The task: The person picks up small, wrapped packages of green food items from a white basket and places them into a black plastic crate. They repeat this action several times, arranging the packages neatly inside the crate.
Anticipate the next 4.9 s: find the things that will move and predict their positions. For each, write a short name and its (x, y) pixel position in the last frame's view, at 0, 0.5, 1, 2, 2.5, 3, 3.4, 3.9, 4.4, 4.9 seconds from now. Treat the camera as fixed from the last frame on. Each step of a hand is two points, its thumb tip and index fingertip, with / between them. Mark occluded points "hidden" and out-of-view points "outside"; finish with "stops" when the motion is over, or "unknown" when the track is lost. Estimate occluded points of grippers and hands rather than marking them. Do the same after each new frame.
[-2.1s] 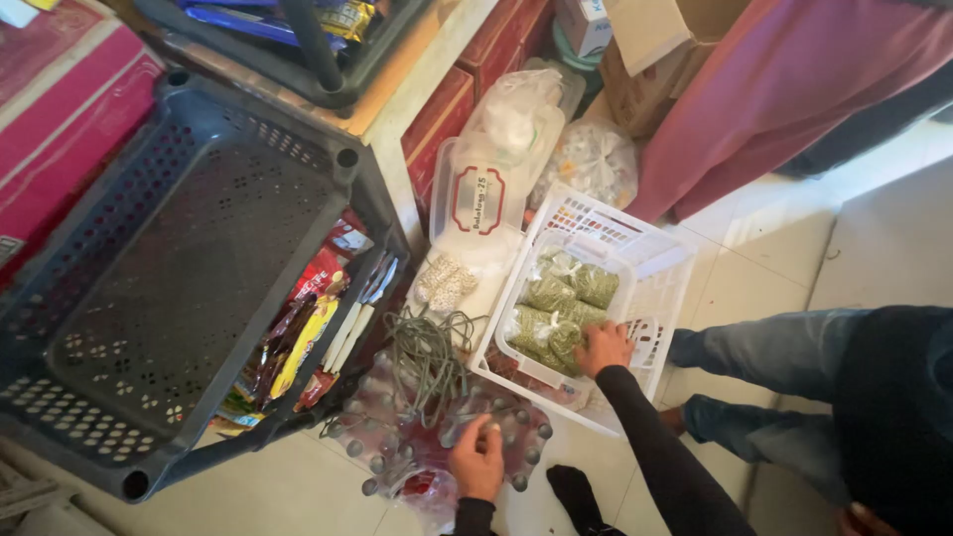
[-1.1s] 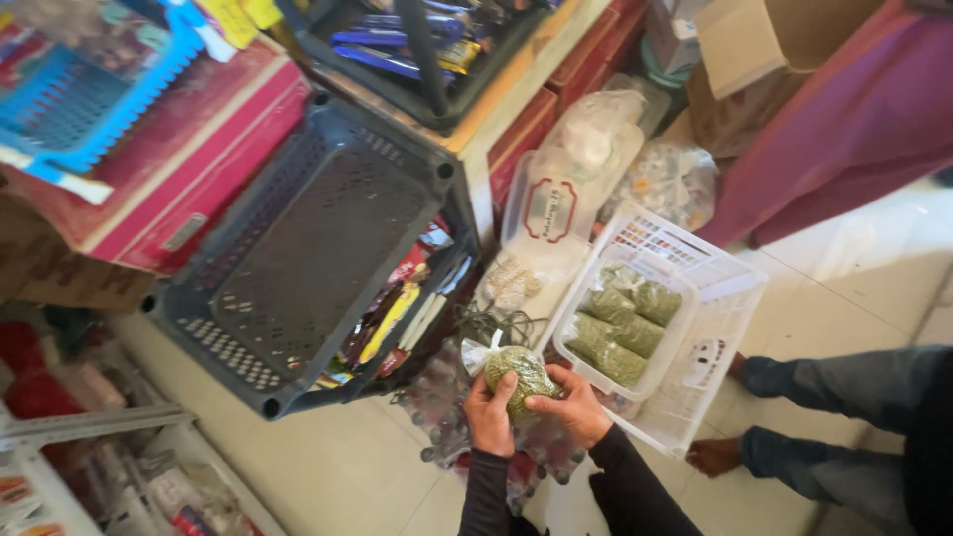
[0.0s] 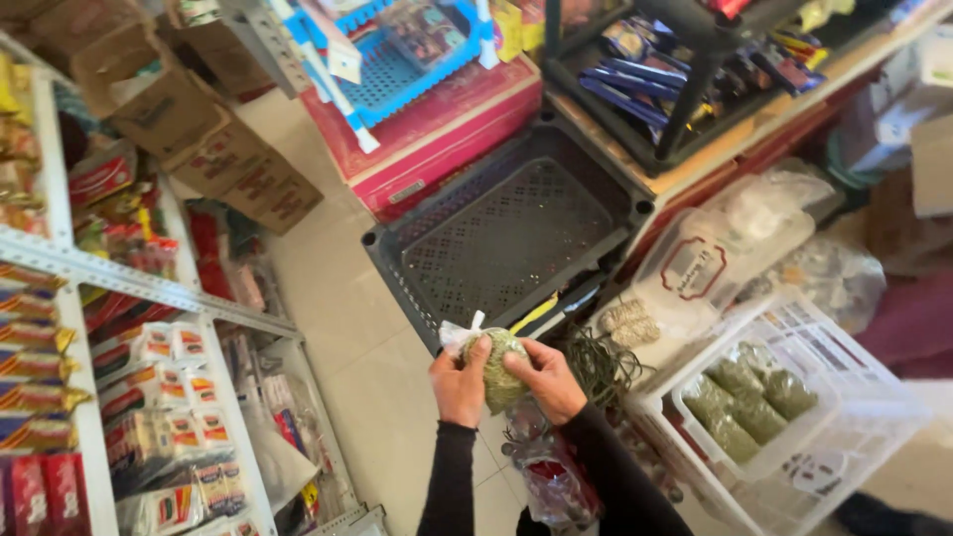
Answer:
knotted bag of green beans: (497, 366) (450, 304) (438, 267) (425, 272) (425, 270) (424, 269) (427, 272) (422, 259) (413, 257) (417, 272)
left hand: (484, 343)/(484, 340) (431, 283)/(428, 284) (417, 248)/(414, 241) (399, 261)/(396, 256) (394, 257)/(391, 256) (392, 259)/(388, 256) (399, 263)/(403, 248) (417, 278)/(412, 275) (434, 287)/(420, 259) (450, 272)/(413, 241)
right hand: (509, 359)/(498, 348) (458, 307)/(456, 291) (450, 269)/(450, 264) (433, 256)/(444, 242) (423, 246)/(426, 242) (422, 243)/(422, 239) (416, 241)/(425, 240) (430, 270)/(441, 251) (455, 259)/(461, 243) (707, 418)/(715, 409)

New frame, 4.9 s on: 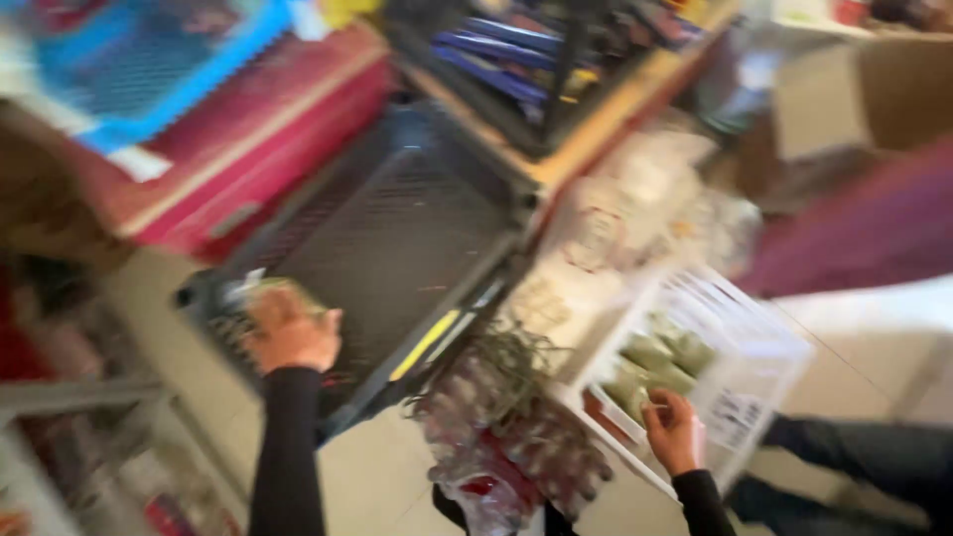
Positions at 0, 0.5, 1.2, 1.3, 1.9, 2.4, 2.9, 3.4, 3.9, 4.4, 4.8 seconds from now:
knotted bag of green beans: (631, 393) (631, 393) (662, 382) (664, 383) (629, 402) (475, 494) outside outside (356, 457) (323, 380) (325, 369)
left hand: (337, 315)/(279, 287) (614, 394)/(614, 385) (644, 407)/(630, 394) (646, 404)/(631, 391) (593, 379)/(592, 383) (462, 476)/(460, 456) outside/(423, 492) (399, 515)/(403, 491) (323, 430)/(335, 420) (313, 411)/(322, 393) (307, 383)/(317, 368)
right hand: (644, 406)/(650, 394) (674, 402)/(676, 396) (649, 397)/(665, 396) (657, 398)/(671, 401) (628, 401)/(618, 386) (488, 469)/(478, 453) outside/(450, 517) outside/(428, 529) (370, 483)/(366, 450) (340, 376)/(340, 371) (323, 354)/(323, 347)

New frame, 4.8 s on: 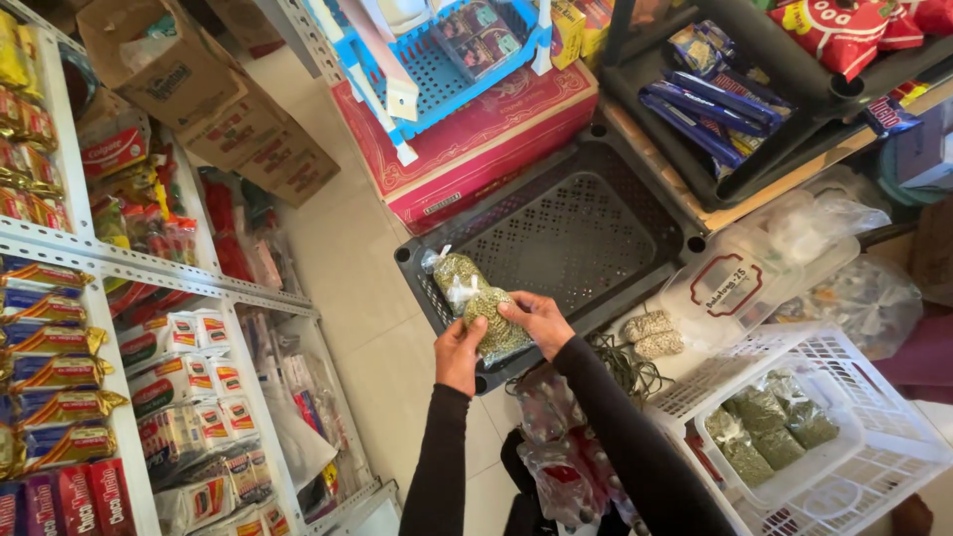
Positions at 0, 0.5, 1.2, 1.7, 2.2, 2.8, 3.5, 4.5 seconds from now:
knotted bag of green beans: (493, 317) (500, 272) (500, 258) (492, 253) (499, 258) stops
knotted bag of green beans: (768, 427) (768, 427) (768, 427) (768, 427) (768, 427) (768, 427) (768, 427) (741, 420)
left hand: (484, 323)/(488, 315) (487, 259)/(482, 275) (484, 251)/(473, 246) (489, 299)/(488, 267) (488, 290)/(486, 257) (504, 278)/(496, 239) (593, 443)/(597, 424) (632, 506)/(636, 482)
right hand: (502, 305)/(495, 300) (502, 246)/(498, 244) (506, 236)/(516, 225) (516, 295)/(511, 257) (504, 306)/(509, 260) (516, 321)/(535, 274) (751, 440)/(771, 430) (720, 417)/(742, 414)

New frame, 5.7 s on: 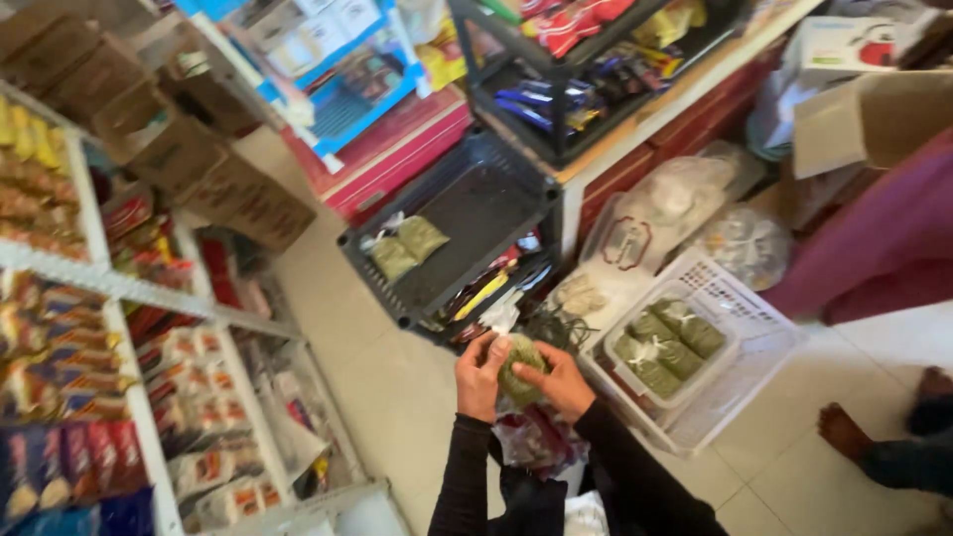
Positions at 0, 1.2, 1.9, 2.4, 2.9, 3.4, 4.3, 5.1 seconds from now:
knotted bag of green beans: (520, 369) (404, 390) (391, 331) (407, 294) (423, 292) (420, 287) (421, 283) (409, 281)
left hand: (500, 341)/(500, 337) (382, 378)/(382, 370) (370, 306)/(372, 312) (389, 272)/(389, 263) (410, 271)/(406, 261) (400, 287)/(404, 274) (400, 280)/(400, 265) (411, 281)/(416, 261)
right hand: (515, 370)/(512, 353) (407, 398)/(407, 379) (384, 334)/(388, 324) (405, 292)/(414, 283) (431, 293)/(438, 283) (429, 291)/(426, 280) (407, 301)/(412, 297) (455, 326)/(455, 311)

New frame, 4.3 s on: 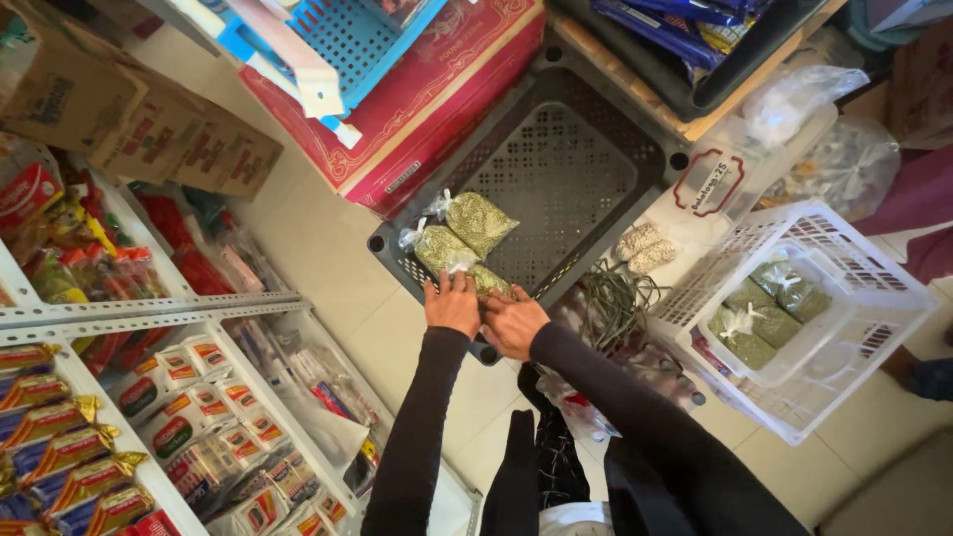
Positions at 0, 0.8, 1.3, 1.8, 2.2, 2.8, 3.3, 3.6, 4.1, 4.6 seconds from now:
knotted bag of green beans: (742, 338) (742, 338) (742, 338) (742, 338) (737, 329) (770, 350) (797, 392) (728, 488) outside outside
left hand: (471, 301)/(466, 278) (496, 307)/(496, 279) (598, 420)/(589, 395) (652, 441)/(645, 421) (645, 442)/(636, 424) (667, 457)/(660, 437) (753, 483)/(716, 442) (727, 487)/(694, 454) outside/(662, 528) outside/(607, 527)
right hand: (490, 332)/(493, 324) (590, 383)/(589, 363) (748, 387)/(758, 380) (741, 346)/(749, 335) (740, 346)/(755, 319) (771, 352)/(776, 343) (811, 372)/(813, 369) (723, 443)/(719, 422) outside/(644, 525) outside/(620, 535)

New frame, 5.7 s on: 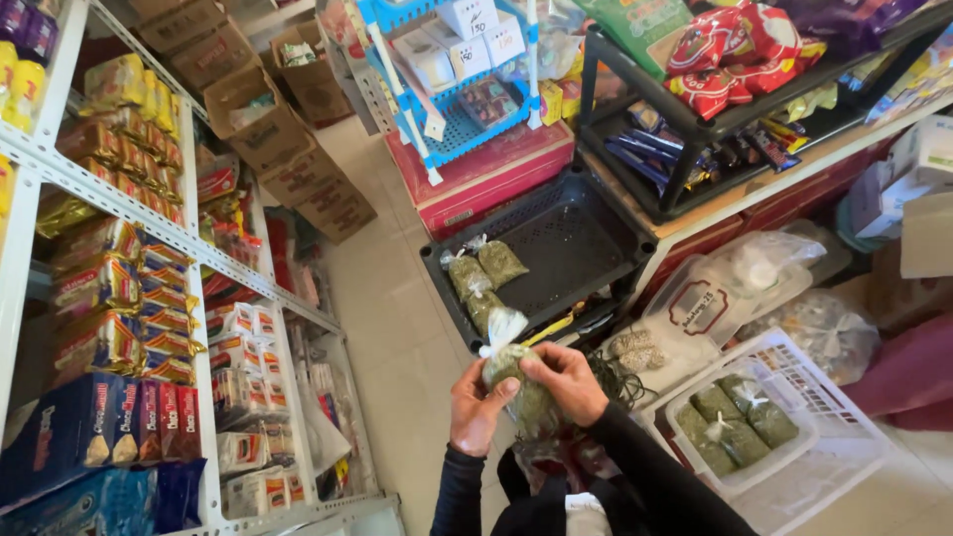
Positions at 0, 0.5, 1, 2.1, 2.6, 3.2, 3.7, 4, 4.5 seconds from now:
knotted bag of green beans: (515, 378) (513, 363) (524, 388) (501, 304) (515, 301) (512, 289) (513, 286) (510, 288) (511, 293)
left hand: (516, 382)/(510, 359) (523, 384)/(516, 366) (522, 404)/(518, 399) (487, 297)/(483, 294) (498, 295)/(492, 291) (493, 310)/(500, 302) (483, 310)/(485, 295) (479, 297)/(480, 273) (480, 313)/(484, 293)
right hand: (526, 366)/(519, 365) (517, 351)/(510, 344) (520, 365)/(513, 366) (510, 300)/(517, 289) (523, 293)/(528, 287) (517, 310)/(526, 275) (517, 314)/(502, 268) (509, 317)/(495, 270) (506, 312)/(499, 278)

